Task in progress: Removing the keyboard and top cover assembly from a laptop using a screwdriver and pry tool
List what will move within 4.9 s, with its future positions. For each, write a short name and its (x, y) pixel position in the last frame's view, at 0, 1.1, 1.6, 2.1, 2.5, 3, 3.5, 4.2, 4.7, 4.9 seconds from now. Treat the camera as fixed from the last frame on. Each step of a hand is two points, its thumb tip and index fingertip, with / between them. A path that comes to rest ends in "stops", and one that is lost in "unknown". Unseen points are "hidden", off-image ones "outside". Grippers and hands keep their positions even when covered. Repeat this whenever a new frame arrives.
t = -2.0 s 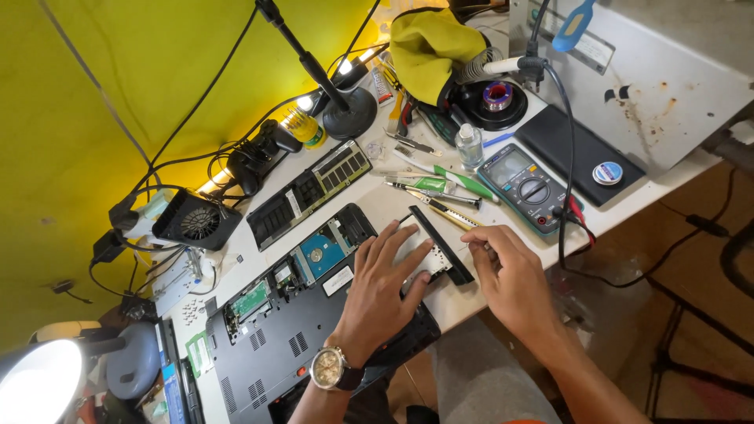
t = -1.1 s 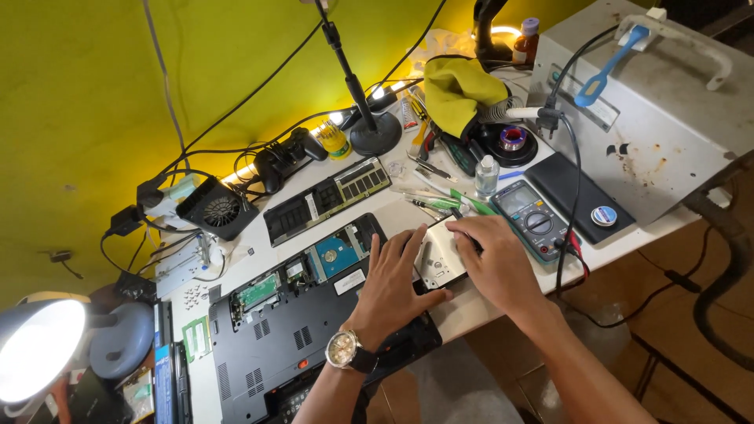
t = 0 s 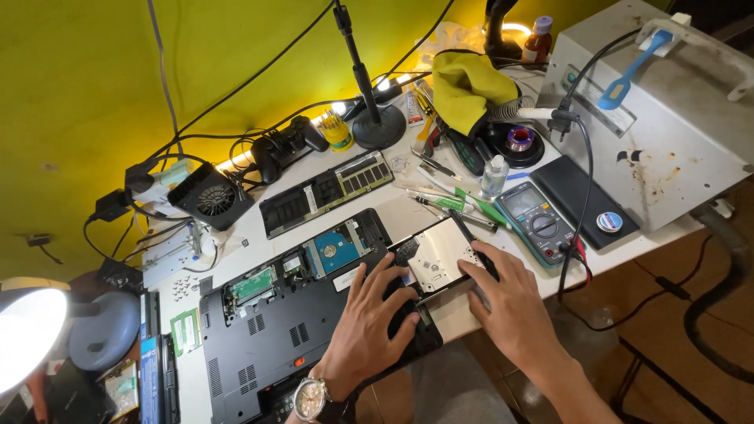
black laptop: (309, 320) (301, 332) (305, 329) (311, 322) (311, 322) (311, 322) (308, 327) (307, 325) (316, 273) (317, 272)
optical drive tray: (436, 257) (433, 278) (438, 273) (450, 272) (443, 263) stops
left hand: (416, 313)/(417, 300) (388, 296)/(393, 273) (393, 298)/(402, 274) (388, 300)/(403, 291) (388, 302)/(402, 298) (320, 282)/(322, 263) (210, 322)/(191, 329) (213, 338)/(196, 327) (267, 302)/(267, 288) (265, 303)/(271, 286)
right hand: (472, 294)/(461, 265) (476, 295)/(460, 276) (479, 297)/(466, 271) (478, 298)/(472, 274) (489, 306)/(497, 287) (445, 357)/(460, 329) (422, 365)/(434, 349) (411, 340)/(419, 312) (412, 279)/(420, 243) (391, 305)/(420, 255)

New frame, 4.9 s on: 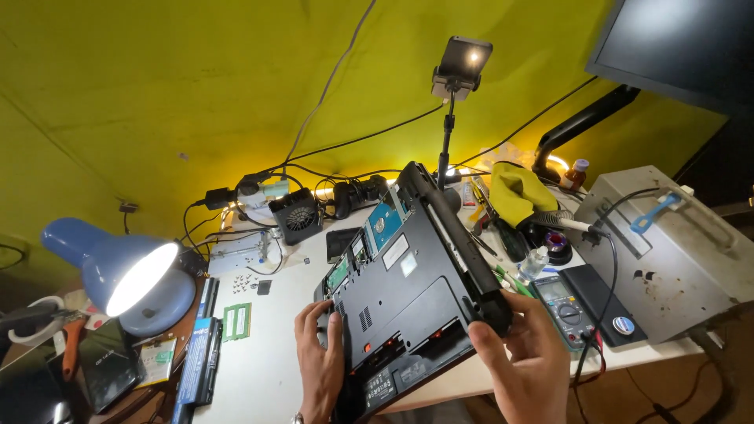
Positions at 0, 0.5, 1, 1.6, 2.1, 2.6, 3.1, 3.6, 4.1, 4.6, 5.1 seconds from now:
black laptop: (406, 294) (396, 300) (341, 288) (247, 298) (249, 293) (254, 292) (285, 284) (383, 299) (381, 339) (348, 349) (349, 346)
left hand: (335, 314)/(334, 304) (322, 318)/(329, 304) (296, 300)/(299, 267) (188, 296)/(249, 240) (185, 300)/(244, 242) (187, 293)/(247, 241) (238, 292)/(277, 241) (336, 373)/(324, 320) (324, 384)/(307, 335) (300, 395)/(280, 348) (308, 390)/(284, 351)
right hand: (476, 327)/(494, 300) (418, 367)/(474, 292) (323, 393)/(376, 265) (241, 421)/(269, 285) (247, 421)/(272, 285) (254, 419)/(280, 284) (283, 408)/(316, 287) (398, 379)/(459, 270) (467, 373)/(482, 322) (419, 369)/(443, 339) (410, 348)/(427, 316)

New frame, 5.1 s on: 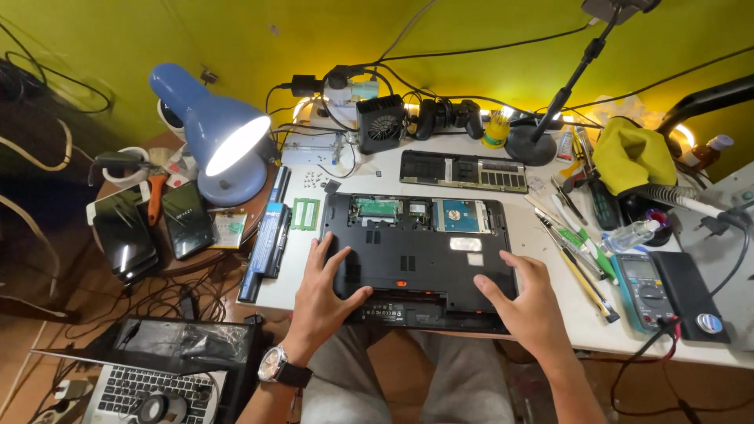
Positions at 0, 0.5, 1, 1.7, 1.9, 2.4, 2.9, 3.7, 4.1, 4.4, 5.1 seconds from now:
black laptop: (415, 261) (418, 267) (405, 270) (405, 270) (405, 270) (405, 270) (405, 270) (405, 270) (417, 272) (413, 271) (506, 237)
green and white pry tool: (567, 234) (567, 234) (567, 234) (567, 234) (559, 229) (551, 223) (566, 260) (572, 283) (546, 327) (550, 331) (672, 308)
left hand: (369, 289)/(352, 249) (374, 303)/(360, 262) (371, 271)/(356, 240) (488, 241)/(470, 212) (489, 244)/(471, 217) (491, 246)/(473, 218) (499, 250)/(477, 215) (508, 233)/(489, 223) (375, 232)/(344, 222) (351, 259)/(308, 250) (537, 358)/(536, 256)
right hand: (482, 278)/(501, 254) (492, 295)/(520, 265) (585, 253)/(577, 243) (556, 249)/(570, 252) (556, 250)/(569, 252) (554, 237)/(558, 226) (524, 274)/(539, 262) (531, 282)/(515, 269) (493, 332)/(503, 310) (493, 330)/(519, 311) (575, 305)/(602, 277)

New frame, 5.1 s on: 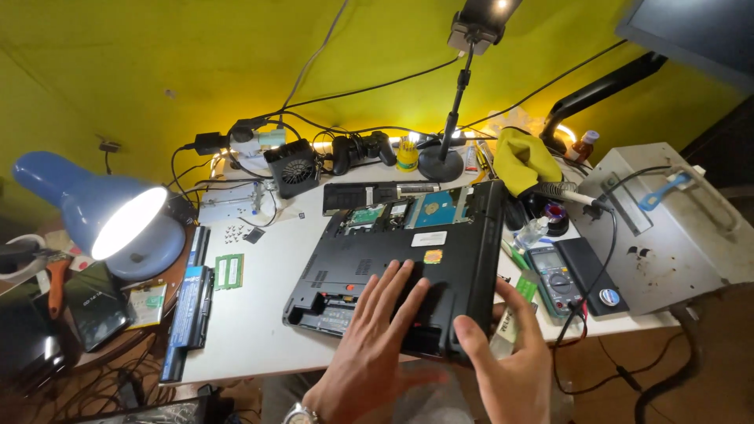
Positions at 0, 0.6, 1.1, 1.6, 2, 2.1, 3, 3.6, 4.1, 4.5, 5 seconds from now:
black laptop: (401, 265) (395, 273) (372, 259) (369, 231) (353, 252) (344, 256) (335, 244) (343, 247) stops
green and white pry tool: (514, 316) (502, 231) (449, 216) (437, 227) (491, 220) (495, 217) (380, 131) (369, 133) (365, 118) (370, 113) (367, 132)
left hand: (450, 376)/(427, 280) (426, 361)/(406, 286) (389, 182)/(406, 161) (417, 129)/(433, 179) (401, 142)/(416, 188) (392, 144)/(411, 193) (245, 106)/(289, 113) (254, 124)/(298, 115) (257, 128)/(292, 102) (248, 133)/(280, 105) (254, 132)/(283, 106)
right hand: (464, 320)/(492, 285) (462, 236)/(487, 194) (405, 225)/(446, 173) (372, 259)/(424, 183) (498, 216)/(450, 207) (540, 201)/(446, 194) (309, 113)/(330, 138) (318, 117)/(317, 140) (315, 118)/(331, 136) (322, 119)/(315, 148) (317, 140)/(333, 145)

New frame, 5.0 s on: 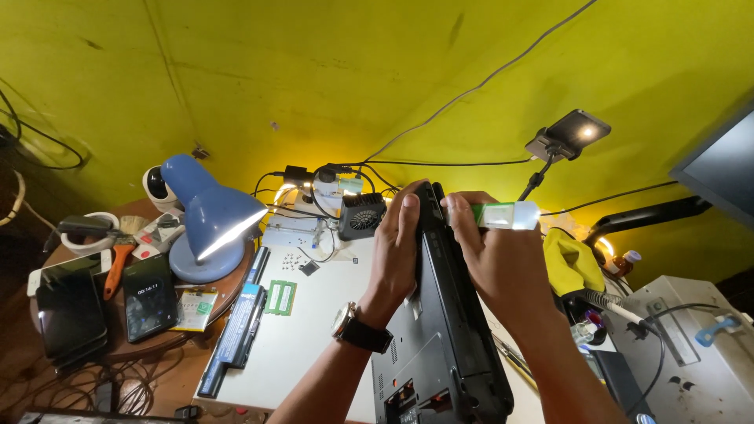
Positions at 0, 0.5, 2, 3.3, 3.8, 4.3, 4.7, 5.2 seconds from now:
black laptop: (441, 309) (434, 312) (441, 307) (449, 301) (443, 272) (444, 265) (454, 274) (456, 302)
left hand: (408, 193)/(422, 174) (401, 194)/(416, 174) (416, 198)/(435, 182) (427, 191)/(443, 172) (420, 195)/(430, 183) (423, 195)/(439, 184) (435, 197)/(446, 185) (444, 195)/(462, 174)
right hand: (460, 213)/(462, 217) (468, 208)/(446, 214) (475, 235)/(456, 218) (476, 229)/(473, 223) (460, 235)/(458, 223) (472, 227)/(458, 200) (477, 231)/(480, 227) (491, 216)/(490, 226)

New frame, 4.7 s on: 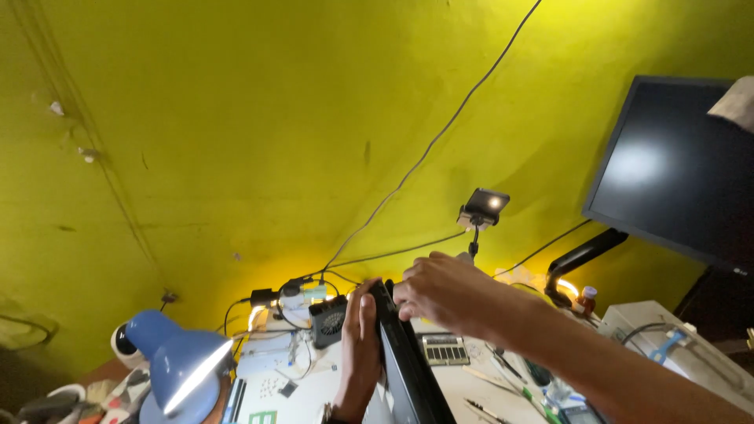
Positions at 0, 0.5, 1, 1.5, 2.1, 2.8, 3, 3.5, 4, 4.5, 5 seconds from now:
black laptop: (403, 363) (405, 392) (418, 393) (388, 402) (389, 404) (390, 406) (397, 409) (393, 410) (376, 406) (375, 407) (387, 407)
green and white pry tool: hidden (406, 308) (396, 312) (386, 316) (392, 317) (392, 320) (390, 321) (386, 322) (382, 322) (401, 323) (408, 324)
left hand: (367, 296)/(380, 281) (370, 295)/(384, 272) (365, 298)/(382, 274) (342, 301)/(365, 277) (351, 301)/(377, 280) (352, 302)/(375, 280) (367, 300)/(387, 276) (359, 302)/(383, 278) (341, 305)/(365, 280) (337, 306)/(362, 282) (348, 303)/(371, 283)
right hand: (407, 319)/(411, 314) (408, 306)/(414, 313) (404, 304)/(407, 314) (386, 320)/(386, 320) (385, 315)/(401, 324) (390, 325)/(395, 321) (391, 318)/(411, 329) (392, 316)/(418, 332) (383, 330)/(376, 317) (384, 327)/(379, 316) (391, 328)/(396, 326)

